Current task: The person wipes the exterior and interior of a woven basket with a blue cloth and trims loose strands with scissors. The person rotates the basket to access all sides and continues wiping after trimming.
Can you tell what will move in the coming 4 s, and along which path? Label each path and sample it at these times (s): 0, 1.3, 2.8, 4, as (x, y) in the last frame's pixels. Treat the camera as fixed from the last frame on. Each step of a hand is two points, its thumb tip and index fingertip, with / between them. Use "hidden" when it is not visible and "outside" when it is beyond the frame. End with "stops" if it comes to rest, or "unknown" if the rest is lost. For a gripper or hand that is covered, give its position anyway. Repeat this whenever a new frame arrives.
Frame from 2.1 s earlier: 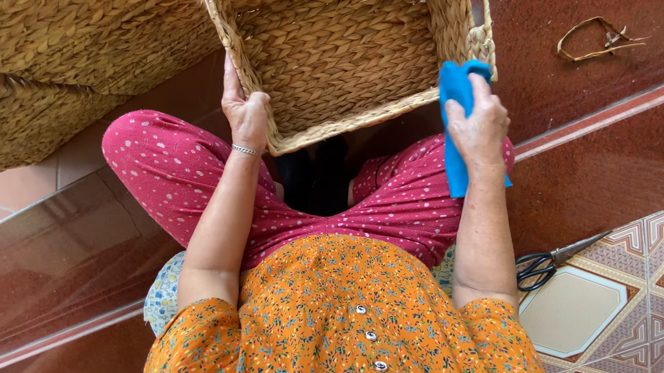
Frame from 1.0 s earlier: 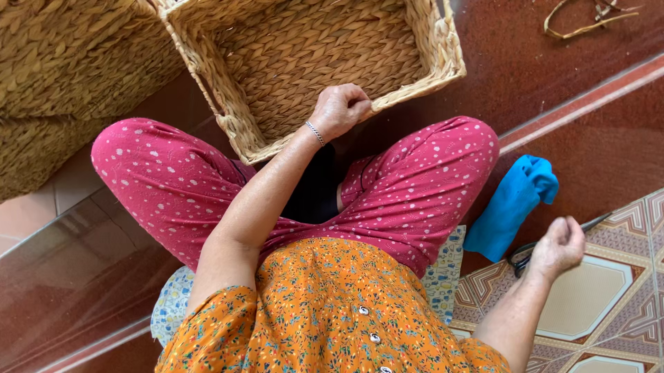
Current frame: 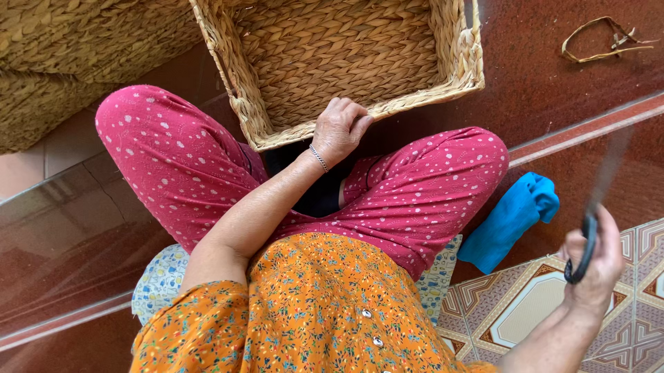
black-handled scissors: (593, 216) (430, 102) (412, 90) (465, 70)
right hand: (564, 239)/(587, 218) (457, 130)/(454, 103) (431, 138)/(450, 109) (474, 124)/(504, 77)

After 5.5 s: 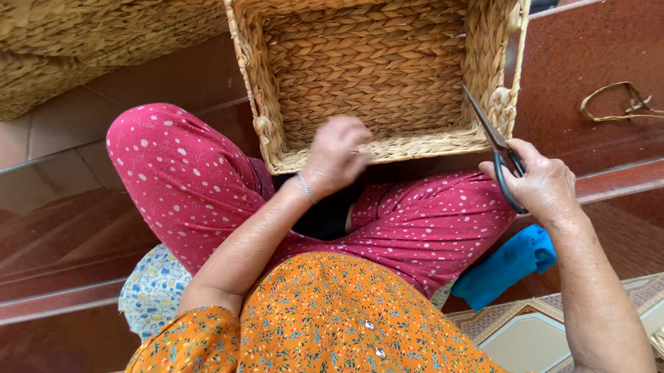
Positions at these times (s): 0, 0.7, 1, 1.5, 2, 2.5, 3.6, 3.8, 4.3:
rectangular woven basket: (371, 70) (379, 66) (378, 68) (401, 85) (398, 87) (410, 81) (417, 42) (435, 55) (436, 52)
blue cloth: (508, 265) (508, 265) (508, 265) (508, 265) (508, 265) (508, 265) (490, 99) (405, 93) (480, 107)
black-handled scissors: (500, 150) (527, 149) (572, 183) (543, 236) (573, 302) (541, 310) (550, 311) stops
left hand: (367, 156)/(367, 136) (274, 89)/(257, 55) (264, 80)/(259, 36) (280, 98)/(275, 52) (290, 103)/(287, 64) (335, 144)/(325, 100) (306, 85)/(271, 27) (310, 82)/(283, 33) (309, 79)/(283, 34)
right hand: (482, 167)/(505, 144) (510, 167)/(532, 141) (582, 201)/(553, 191) (543, 250)/(529, 230) (555, 294)/(564, 294) (522, 306)/(545, 311) (480, 116)/(506, 87) (396, 119)/(407, 86) (479, 112)/(498, 88)

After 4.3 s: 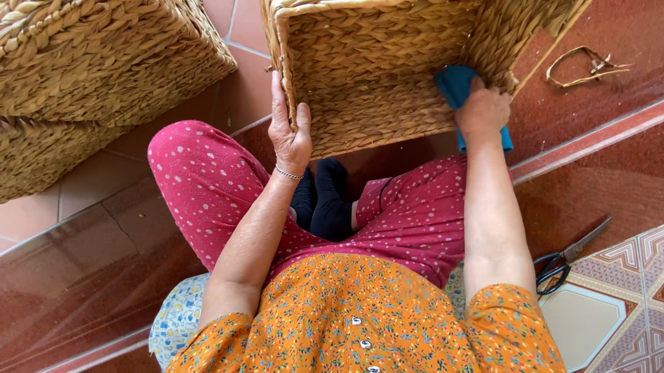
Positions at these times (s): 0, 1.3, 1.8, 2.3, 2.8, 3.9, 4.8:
rectangular woven basket: (405, 57) (405, 68) (420, 85) (418, 94) (420, 94) (424, 88) (408, 85)
blue cloth: (463, 95) (408, 122) (432, 37) (429, 57) (334, 102) (359, 153) (348, 151)
left hand: (302, 104)/(273, 73) (303, 112)/(277, 83) (319, 150)/(296, 103) (322, 154)/(300, 112) (324, 156)/(303, 118) (327, 153)/(319, 106) (320, 145)/(299, 97)
right hand: (463, 100)/(474, 75) (416, 123)/(406, 108) (452, 7)/(457, 8) (452, 40)/(441, 38) (336, 84)/(332, 74) (360, 157)/(340, 140) (347, 157)/(331, 141)

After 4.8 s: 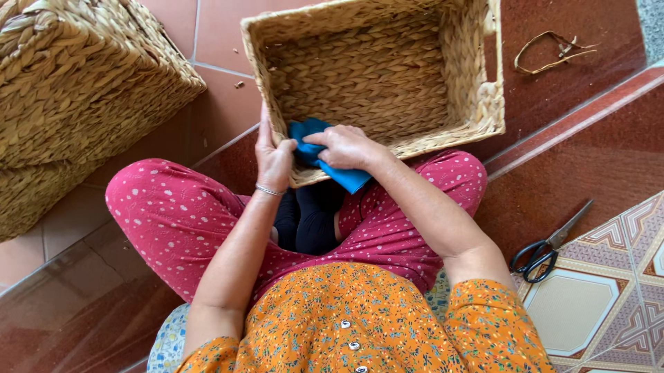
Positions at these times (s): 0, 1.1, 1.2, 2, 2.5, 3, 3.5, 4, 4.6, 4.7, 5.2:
rectangular woven basket: (376, 78) (355, 53) (358, 52) (358, 55) (361, 52) (363, 52) (357, 54) (363, 53) stops
blue cloth: (320, 150) (420, 82) (430, 39) (404, 68) (323, 51) (315, 93) (410, 103) (306, 115) (290, 88) (291, 84) (404, 74)
left hand: (294, 147)/(268, 101) (240, 95)/(248, 68) (243, 96)/(251, 69) (254, 105)/(262, 80) (256, 106)/(264, 81) (259, 101)/(262, 77) (252, 99)/(259, 75) (260, 96)/(260, 75) (263, 97)/(265, 75) stops
right hand: (323, 157)/(306, 142) (436, 89)/(421, 72) (429, 56)/(442, 20) (401, 75)/(430, 40) (351, 75)/(335, 35) (311, 103)/(299, 77) (405, 105)/(404, 98) (313, 121)/(293, 105) (294, 95)/(282, 69) (302, 102)/(284, 74) (407, 58)/(423, 41)

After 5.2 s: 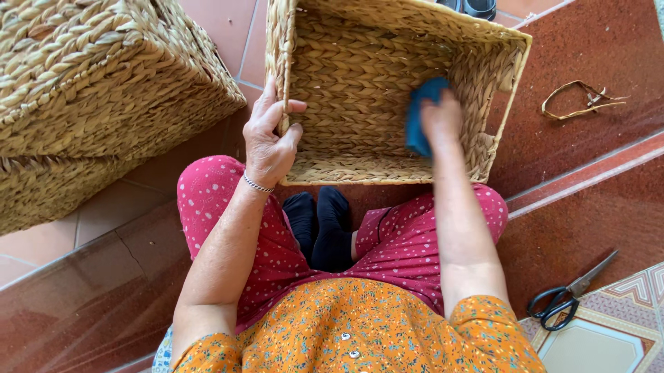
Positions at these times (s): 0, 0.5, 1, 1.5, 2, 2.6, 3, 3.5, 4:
rectangular woven basket: (389, 91) (390, 94) (393, 92) (390, 99) (396, 97) (396, 106) (397, 102) (381, 105) (373, 111)
blue cloth: (423, 114) (389, 69) (325, 135) (434, 148) (372, 151) (340, 153) (451, 147) (475, 149) (358, 165)
left hand: (295, 128)/(299, 108) (295, 131)/(299, 111) (295, 129)/(302, 109) (293, 130)/(299, 111) (295, 123)/(298, 108) (295, 125)/(297, 112) (293, 125)/(294, 113) (282, 133)/(280, 128) (292, 153)/(269, 123)
right hand: (427, 100)/(443, 86) (403, 91)/(393, 58) (328, 146)/(320, 122) (429, 150)/(432, 145) (377, 158)/(366, 143) (348, 161)/(335, 144) (449, 150)/(445, 134) (466, 165)/(469, 144) (360, 192)/(359, 176)

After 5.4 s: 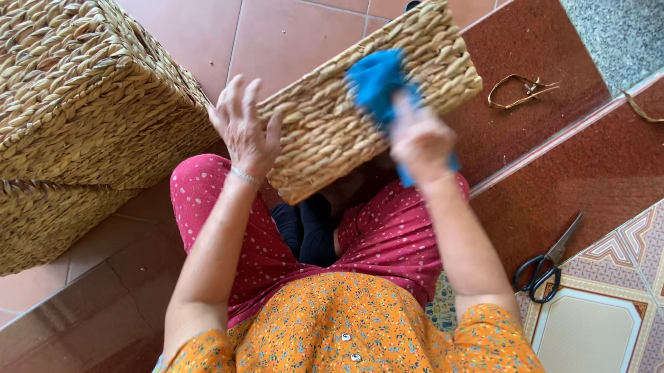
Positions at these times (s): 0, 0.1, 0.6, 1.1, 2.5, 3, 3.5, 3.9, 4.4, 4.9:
rectangular woven basket: (363, 102) (340, 92) (351, 80) (354, 85) (324, 113) (297, 119) (339, 104) (346, 83) (351, 99) (352, 80)
blue cloth: (386, 95) (458, 71) (304, 139) (400, 57) hidden hidden hidden (339, 103) (449, 41) (300, 140)
left hand: (280, 118)/(256, 87) (285, 134)/(239, 102) (309, 176)/(246, 119) (312, 185)/(253, 126) (318, 167)/(266, 127) (306, 159)/(261, 117) (311, 164)/(251, 114) (305, 167)/(240, 120) (316, 178)/(250, 129) (312, 175)/(243, 126)
right hand: (401, 118)/(403, 89) (454, 89)/(477, 60) (313, 169)/(301, 142) (389, 75)/(396, 58) unknown

